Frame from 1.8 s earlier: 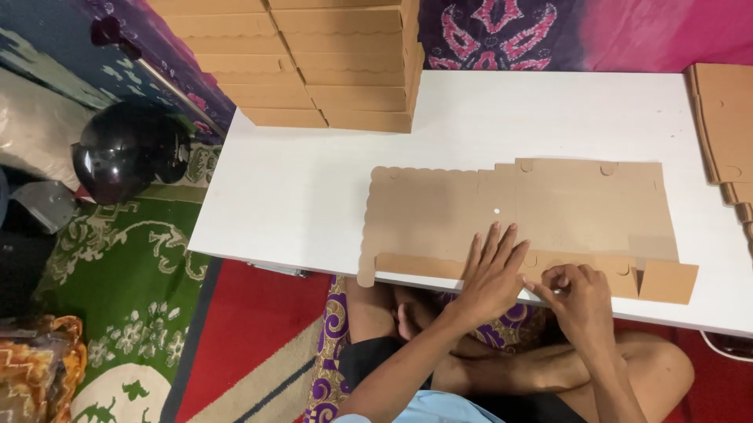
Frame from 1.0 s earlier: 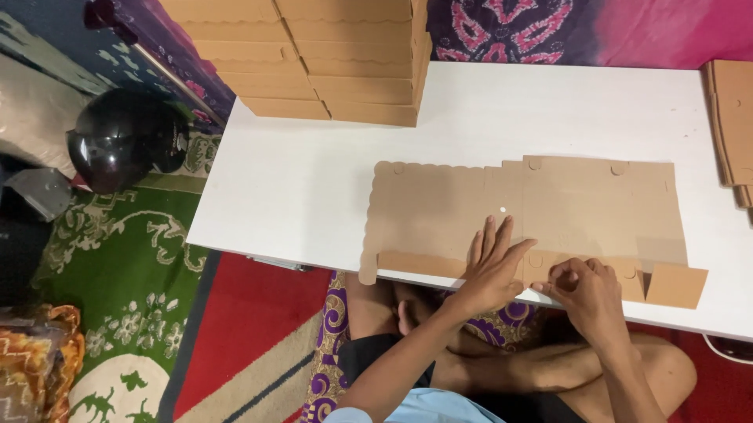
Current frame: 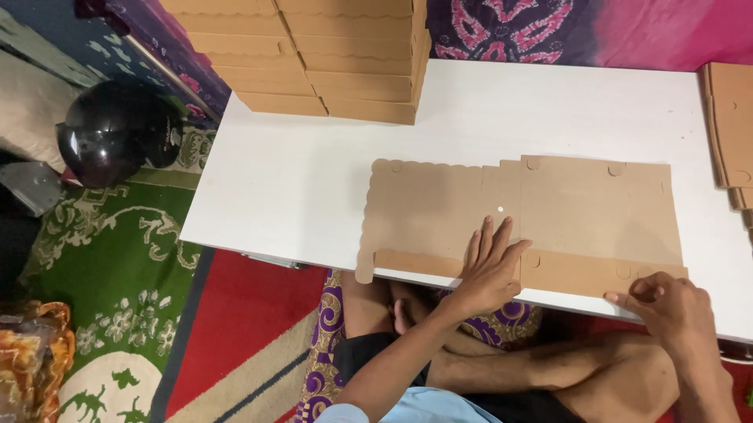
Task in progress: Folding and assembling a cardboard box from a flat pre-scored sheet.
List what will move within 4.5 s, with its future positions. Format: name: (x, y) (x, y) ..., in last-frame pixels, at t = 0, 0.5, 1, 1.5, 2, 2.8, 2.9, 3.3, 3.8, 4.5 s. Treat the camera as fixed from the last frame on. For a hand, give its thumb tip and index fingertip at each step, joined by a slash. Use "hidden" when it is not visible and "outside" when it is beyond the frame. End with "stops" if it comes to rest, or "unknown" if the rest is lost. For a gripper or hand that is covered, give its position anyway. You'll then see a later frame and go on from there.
left hand: (508, 285)/(523, 241) (509, 283)/(523, 241) (505, 286)/(522, 240) (499, 287)/(523, 241) (525, 286)/(524, 238) (512, 281)/(524, 242) (510, 281)/(523, 242) (509, 282)/(524, 244) (508, 282)/(525, 244) (612, 271)/(620, 256)
right hand: (609, 303)/(641, 302) (630, 304)/(654, 309) (637, 306)/(655, 306) (529, 290)/(546, 288) (526, 290)/(545, 285) (560, 300)/(588, 291) (575, 299)/(605, 288) (597, 301)/(622, 290) (635, 308)/(661, 304) (636, 307)/(669, 309)

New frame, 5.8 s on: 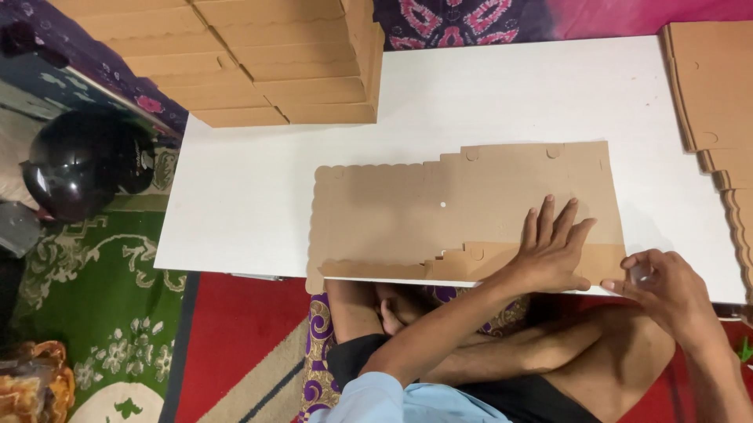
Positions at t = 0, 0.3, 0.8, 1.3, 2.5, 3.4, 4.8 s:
flat pre-scored cardboard box sheet: (467, 215) (467, 215) (465, 214) (461, 215) (462, 213) (460, 213) (483, 200)
left hand: (584, 287)/(587, 220) (579, 284)/(588, 221) (574, 283)/(587, 220) (593, 288)/(580, 216) (576, 285)/(583, 222) (567, 278)/(580, 221) (401, 262)/(394, 244)
right hand: (603, 290)/(631, 274) (625, 293)/(646, 281) (640, 297)/(644, 279) (585, 289)/(613, 266) (607, 279)/(627, 269) (612, 285)/(647, 275) (533, 247)/(547, 251)

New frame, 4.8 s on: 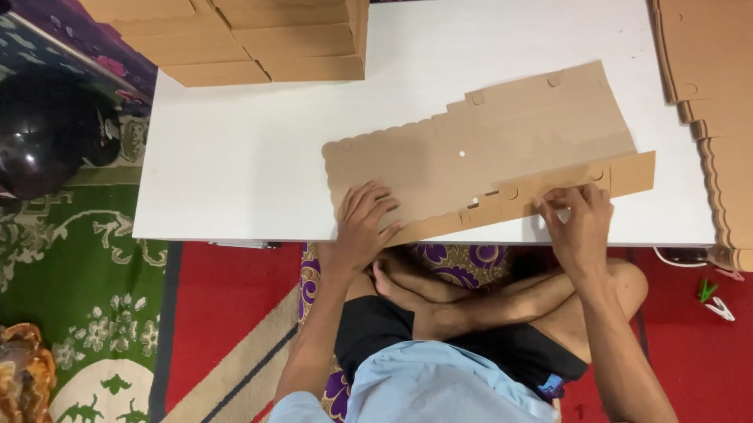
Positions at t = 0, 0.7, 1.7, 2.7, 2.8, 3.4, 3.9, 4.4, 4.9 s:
flat pre-scored cardboard box sheet: (485, 156) (522, 146) (528, 150) (519, 151) (518, 153) (520, 154) (513, 154) (522, 153) (513, 154)
left hand: (405, 222)/(397, 205) (436, 225)/(433, 218) (493, 210)/(490, 203) (486, 213)/(496, 212) (498, 214)/(494, 216) (493, 211)/(495, 213) (490, 215)/(489, 207) (444, 221)/(452, 208) (379, 237)/(379, 230)
right hand: (534, 201)/(548, 204) (533, 204)/(544, 207) (506, 211)/(533, 193) (528, 216)/(541, 208) (529, 219)/(535, 212) (522, 220)/(537, 214) (507, 223)/(524, 209) (488, 218)/(498, 220) (411, 237)/(417, 230)

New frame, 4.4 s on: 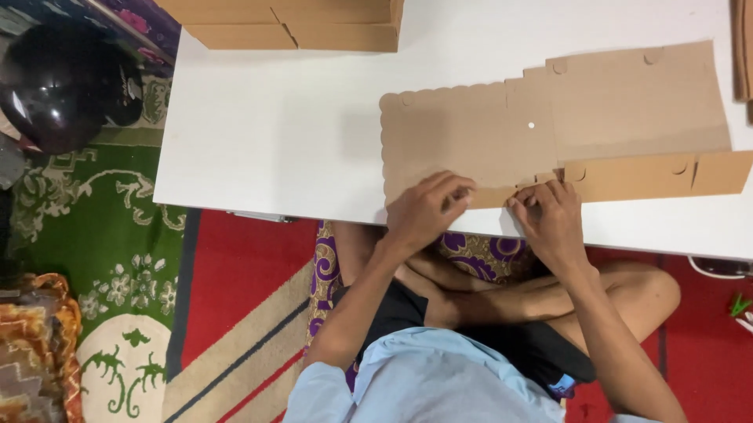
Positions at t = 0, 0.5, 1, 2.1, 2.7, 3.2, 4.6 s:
flat pre-scored cardboard box sheet: (555, 133) (546, 133) (543, 135) (540, 139) (542, 139) (542, 136) (538, 113)
left hand: (465, 201)/(474, 188) (394, 214)/(395, 207) (395, 213)/(396, 208) (397, 215)/(396, 208) (399, 215)/(395, 209) (393, 213)/(394, 207) (408, 215)/(407, 213)
right hand: (510, 201)/(520, 203) (427, 216)/(435, 209) (422, 215)/(426, 206) (468, 213)/(491, 183) (489, 213)/(530, 186) (505, 213)/(544, 187) (537, 186)/(548, 162)

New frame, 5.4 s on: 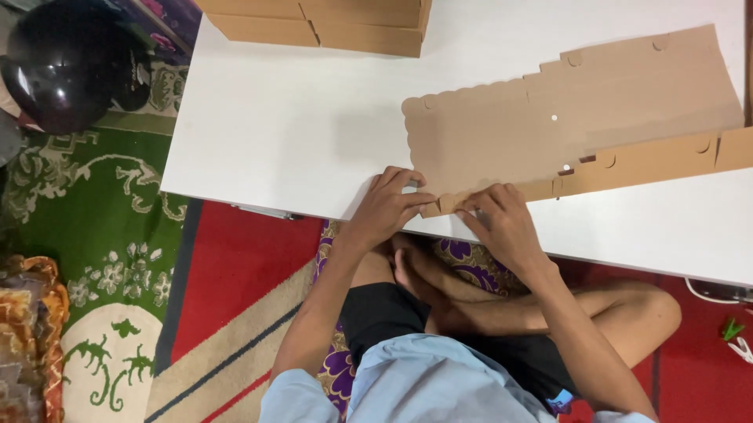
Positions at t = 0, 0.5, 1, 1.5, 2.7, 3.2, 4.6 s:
right hand: (460, 214)/(465, 209) (436, 208)/(450, 207) stops

